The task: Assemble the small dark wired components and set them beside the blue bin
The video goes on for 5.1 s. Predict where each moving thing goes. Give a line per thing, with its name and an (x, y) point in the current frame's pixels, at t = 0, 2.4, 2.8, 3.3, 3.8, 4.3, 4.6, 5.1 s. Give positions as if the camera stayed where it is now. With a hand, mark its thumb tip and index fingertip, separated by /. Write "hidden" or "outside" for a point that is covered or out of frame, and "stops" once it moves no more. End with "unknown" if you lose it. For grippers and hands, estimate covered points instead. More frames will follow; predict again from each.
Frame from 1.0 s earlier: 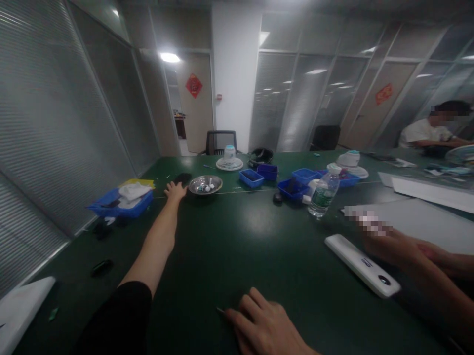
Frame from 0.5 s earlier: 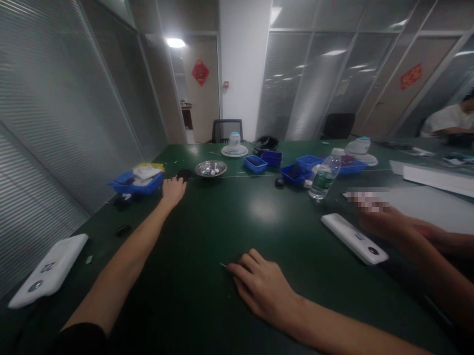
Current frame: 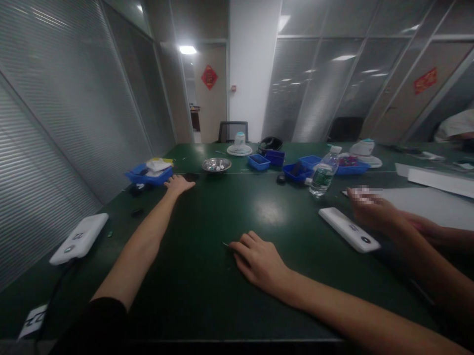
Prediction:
black smartphone: (190, 177) (174, 182) (174, 183) (177, 184) (177, 205) (179, 214) stops
left hand: (195, 183)/(180, 177) (170, 179)/(168, 174) (165, 177)/(167, 174) (173, 178)/(170, 175) (168, 199)/(170, 188) (177, 216)/(172, 191) (185, 221)/(172, 191) (182, 219)/(172, 191)
right hand: (237, 257)/(229, 247) (238, 256)/(230, 245) (237, 256)/(229, 245) (238, 255)/(230, 245) (239, 250)/(233, 242) (243, 245)/(238, 236) stops

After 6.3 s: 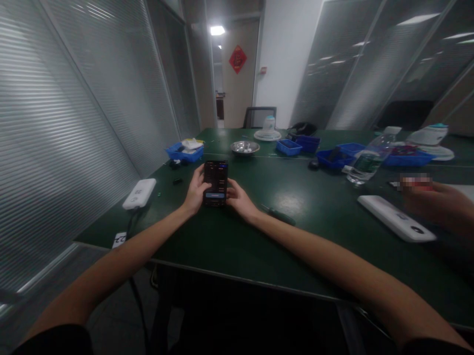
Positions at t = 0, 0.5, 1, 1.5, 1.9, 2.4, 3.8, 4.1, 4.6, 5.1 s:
left hand: (211, 185)/(207, 164) (212, 181)/(207, 164) (212, 185)/(207, 164) (216, 191)/(209, 163) (214, 193)/(209, 164) (213, 193)/(209, 164) (211, 193)/(209, 165) (211, 194)/(210, 165) (212, 194)/(210, 160) (216, 196)/(211, 162)
right hand: (226, 203)/(223, 179) (227, 204)/(223, 180) (225, 202)/(222, 180) (222, 193)/(223, 180) (223, 191)/(223, 181) (224, 194)/(223, 181) (219, 203)/(224, 178) (219, 204)/(224, 177) (223, 205)/(225, 174) (225, 201)/(229, 175)

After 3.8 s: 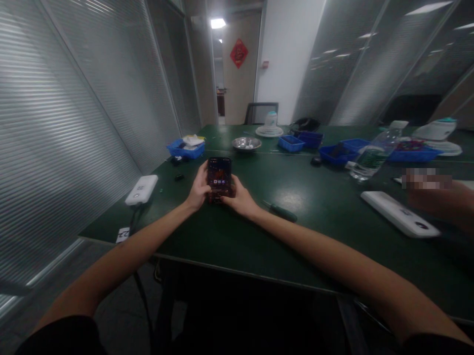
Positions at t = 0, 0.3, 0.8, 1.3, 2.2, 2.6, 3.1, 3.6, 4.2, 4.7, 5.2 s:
right hand: (221, 199)/(226, 174) (222, 200)/(226, 173) (225, 201)/(227, 170) (227, 197)/(231, 171) (229, 194)/(231, 170) (230, 193)/(231, 170) (228, 191)/(231, 171) (230, 198)/(231, 168) stops

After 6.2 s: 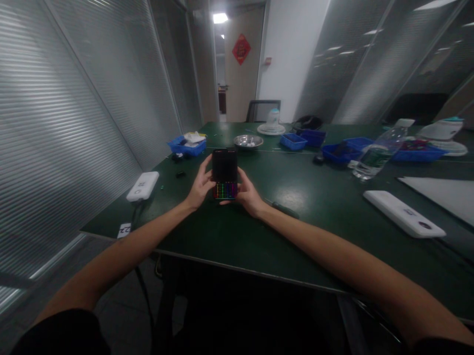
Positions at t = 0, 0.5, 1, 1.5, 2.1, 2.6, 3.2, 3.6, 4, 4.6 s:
black smartphone: (224, 175) (225, 174) (225, 174) (225, 174) (227, 208) (241, 231) (241, 242) stops
left hand: (218, 183)/(211, 155) (215, 179)/(211, 155) (214, 178)/(211, 156) (215, 179)/(212, 156) (212, 189)/(220, 168) (224, 206)/(236, 178) (232, 227)/(237, 187) (228, 225)/(235, 188) (229, 226)/(236, 189) (227, 220)/(237, 196)
right hand: (234, 200)/(233, 166) (233, 199)/(232, 166) (229, 194)/(232, 167) (229, 184)/(232, 167) (232, 234)/(234, 195) (248, 265)/(249, 213) (246, 279)/(248, 226) stops

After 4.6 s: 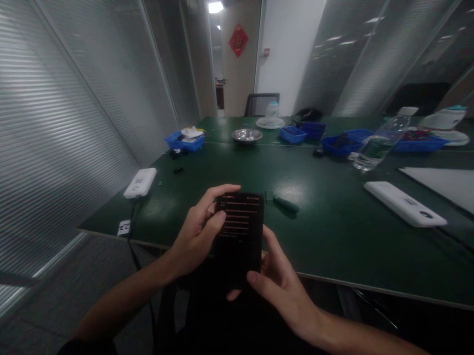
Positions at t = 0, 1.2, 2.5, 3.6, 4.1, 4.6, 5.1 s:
black smartphone: (239, 238) (240, 243) (239, 244) (237, 245) (236, 244) (223, 209) (187, 191)
left hand: (226, 213)/(236, 189) (221, 212)/(237, 194) (222, 217)/(236, 195) (222, 219)/(237, 197) (219, 215)/(233, 195) (212, 194)/(219, 191) (177, 182)/(182, 176)
right hand: (246, 275)/(246, 222) (250, 252)/(243, 225) (249, 252)/(243, 226) (252, 246)/(242, 226) (250, 247)/(243, 228) (240, 210)/(230, 196) (254, 223)/(246, 203)

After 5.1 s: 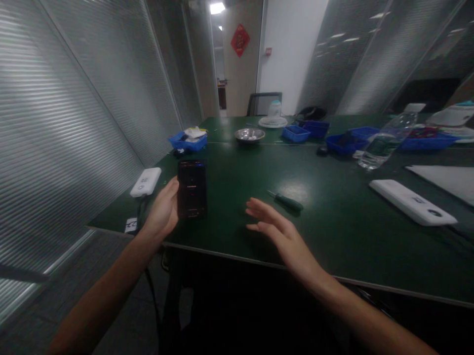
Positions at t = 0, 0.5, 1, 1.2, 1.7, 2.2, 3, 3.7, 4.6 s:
black smartphone: (192, 189) (167, 185) stops
left hand: (182, 181)/(187, 175) (160, 181)/(164, 176) stops
right hand: (258, 220)/(250, 200) (298, 236)/(286, 219) (291, 244)/(279, 223) (291, 244)/(278, 223) (291, 245)/(278, 223) (279, 238)/(269, 218) (273, 229)/(266, 220) (285, 224)/(283, 228) (298, 234)/(278, 230)

